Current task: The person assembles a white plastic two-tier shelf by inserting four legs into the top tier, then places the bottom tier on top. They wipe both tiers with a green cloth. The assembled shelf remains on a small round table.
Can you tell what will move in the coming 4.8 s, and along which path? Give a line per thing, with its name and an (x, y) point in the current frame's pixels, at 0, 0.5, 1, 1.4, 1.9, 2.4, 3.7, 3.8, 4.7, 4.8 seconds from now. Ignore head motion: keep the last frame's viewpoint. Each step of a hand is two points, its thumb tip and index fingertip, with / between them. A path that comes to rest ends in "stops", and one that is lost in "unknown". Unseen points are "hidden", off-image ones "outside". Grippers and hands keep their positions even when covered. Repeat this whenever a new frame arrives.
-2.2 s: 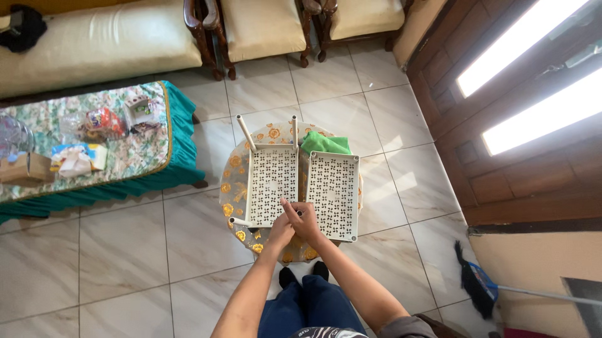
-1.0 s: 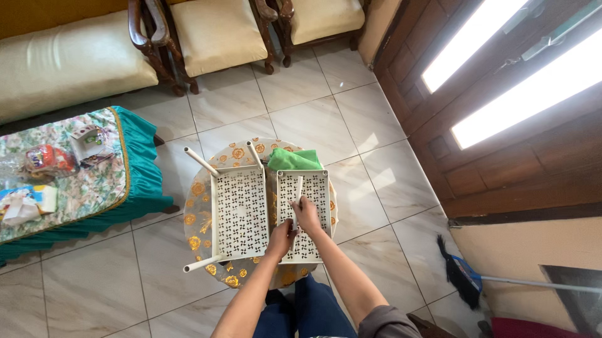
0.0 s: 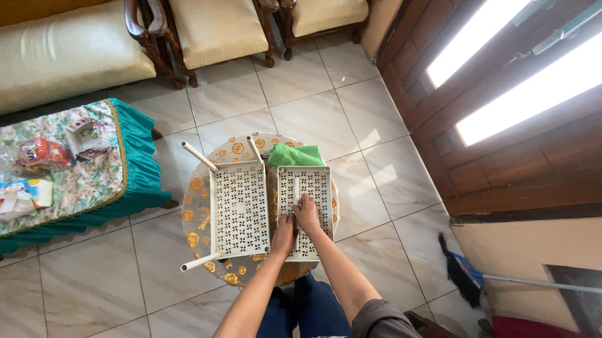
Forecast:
white plastic shelf leg: (296, 205) (289, 221) (282, 213) stops
left hand: (297, 227)/(294, 217) (282, 222)/(278, 210) (244, 246)/(239, 236) (225, 272)/(222, 264) (196, 279)/(181, 280) (212, 265)/(213, 252) (208, 260)/(214, 251) stops
right hand: (289, 203)/(301, 200) (271, 197)/(280, 197) (220, 216)/(231, 215) (188, 239)/(196, 239) (159, 266)/(174, 256) (167, 259)/(180, 264) (181, 248)/(194, 266) (184, 245)/(193, 264) (177, 247)/(192, 267) (173, 246)/(189, 263)

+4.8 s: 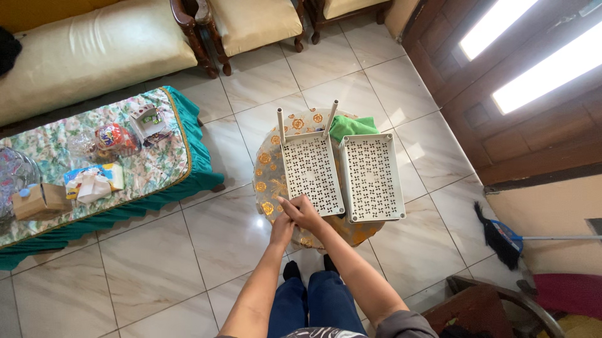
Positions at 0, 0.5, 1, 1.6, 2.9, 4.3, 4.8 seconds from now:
white plastic shelf leg: (297, 209) (316, 192) (357, 165) (375, 171) (364, 170) stops
white plastic shelf leg: (331, 117) (331, 117) (331, 117) (331, 117) (331, 117) (340, 115) (343, 119)
left hand: (294, 219)/(297, 211) (320, 213)/(314, 205) (358, 194)/(351, 194) (375, 192)/(372, 188) (355, 171)/(350, 165) (336, 131)/(338, 123) (341, 127)/(338, 124)
right hand: (280, 200)/(293, 217) (307, 175)/(319, 197) (358, 164)/(359, 159) (371, 171)/(376, 174) (363, 161)/(365, 163) (336, 96)/(336, 113) (339, 99)/(340, 119)

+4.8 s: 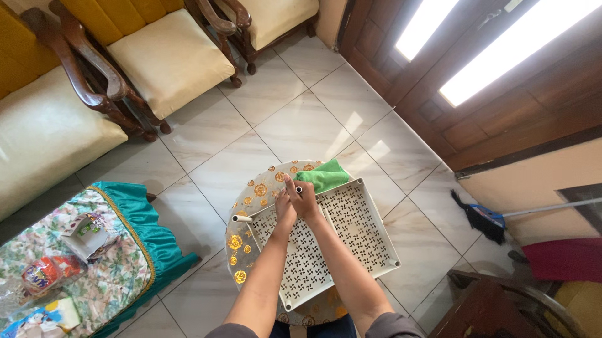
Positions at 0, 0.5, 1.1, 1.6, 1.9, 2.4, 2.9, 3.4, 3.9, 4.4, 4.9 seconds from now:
white perforated shelf tray: (293, 256) (294, 257) (293, 254) (285, 250) (285, 250) (285, 250) (285, 250) (285, 250) (285, 250) (285, 250) (278, 252)
white plastic shelf leg: (298, 191) (304, 189) (308, 182) (333, 186) (347, 197) (346, 229) (337, 242) (332, 240) stops
white plastic shelf leg: (242, 219) (242, 219) (242, 219) (242, 219) (242, 219) (242, 219) (242, 219) (242, 219) (242, 219) (226, 213) (230, 210)
left hand: (300, 191)/(296, 186) (299, 194)/(297, 184) (299, 196)/(299, 187) (330, 208)/(326, 192) (349, 221)/(347, 214) (352, 243)/(346, 244) (330, 258)/(327, 256) (311, 264)/(309, 261) (240, 244)/(239, 241) (243, 226)/(231, 216) (233, 217)/(234, 211)
right hand: (286, 178)/(294, 196) (288, 182)/(291, 196) (305, 163)/(300, 187) (332, 162)/(333, 185) (342, 175)/(341, 185) (343, 230)/(346, 230) (333, 247)/(340, 242) (325, 243)/(333, 241) (244, 229)/(247, 213) (207, 220)/(212, 216) (209, 204)/(224, 219)

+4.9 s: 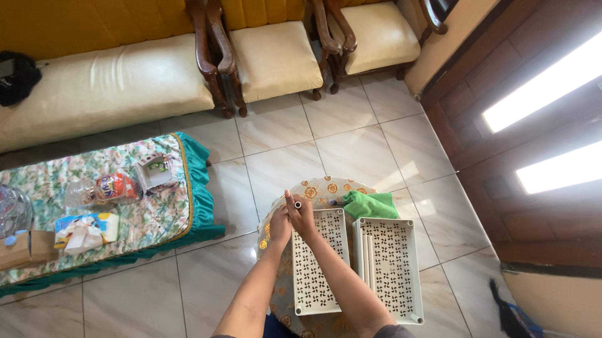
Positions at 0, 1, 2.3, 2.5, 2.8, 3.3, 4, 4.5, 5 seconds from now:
white plastic shelf leg: (297, 206) (301, 206) (364, 220) (386, 237) (382, 258) (373, 272) (373, 280) stops
left hand: (291, 212)/(294, 208) (295, 216)/(295, 210) (368, 264)/(369, 255) (392, 284)/(385, 280) (376, 283)/(371, 280) (365, 294)/(361, 288) (343, 297)/(338, 293) (352, 284)/(347, 282) (355, 272)/(345, 267)
right hand: (288, 193)/(293, 211) (289, 195)/(294, 212) (371, 247)/(373, 241) (388, 258)/(389, 255) (383, 272)/(389, 275) (374, 282)/(381, 283) (380, 263)/(382, 264) (368, 222)/(369, 211) (371, 215)/(374, 199)

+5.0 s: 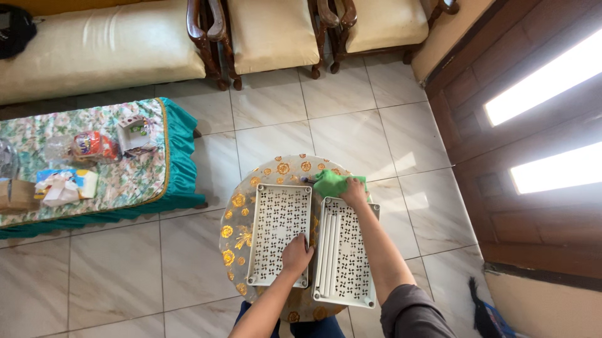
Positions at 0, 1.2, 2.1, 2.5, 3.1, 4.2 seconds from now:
white perforated shelf tray: (280, 235) (277, 237) (289, 240) (294, 250) (318, 272) (337, 280)
green cloth: (339, 185) (359, 173) (344, 208) (337, 211) (367, 216) (339, 213)
left hand: (313, 246)/(304, 241) (310, 233)/(305, 230) (327, 249)/(326, 243) (340, 270)/(330, 262) (301, 253)/(270, 225) (302, 242)/(302, 227)
right hand: (339, 193)/(345, 178) (361, 173)/(365, 164) (345, 222)/(346, 206) (333, 230)/(344, 209) (367, 232)/(366, 220) (327, 237)/(326, 203)

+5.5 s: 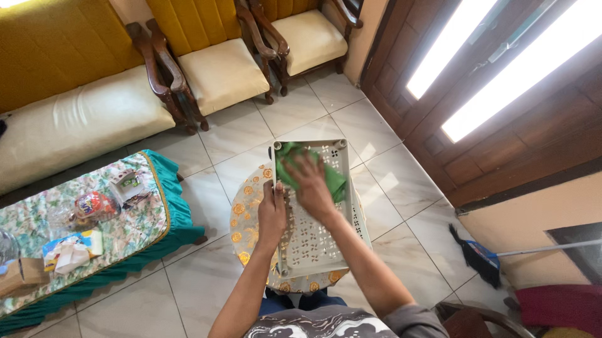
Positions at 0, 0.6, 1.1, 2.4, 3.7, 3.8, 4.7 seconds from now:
green cloth: (309, 171) (302, 248) (306, 177) (311, 224) (338, 240) (327, 211) (319, 180)
left hand: (279, 185)/(278, 185) (272, 183)/(272, 185) (279, 188)/(277, 189) (277, 180)/(274, 180) (275, 181)/(272, 180) (276, 178)/(271, 173) (278, 186)/(276, 184)
right hand: (301, 180)/(283, 155) (322, 250)/(299, 248) (296, 189)/(279, 164) (312, 235)/(292, 221) (321, 234)/(317, 223) (319, 218)/(312, 198) (313, 178)/(327, 156)

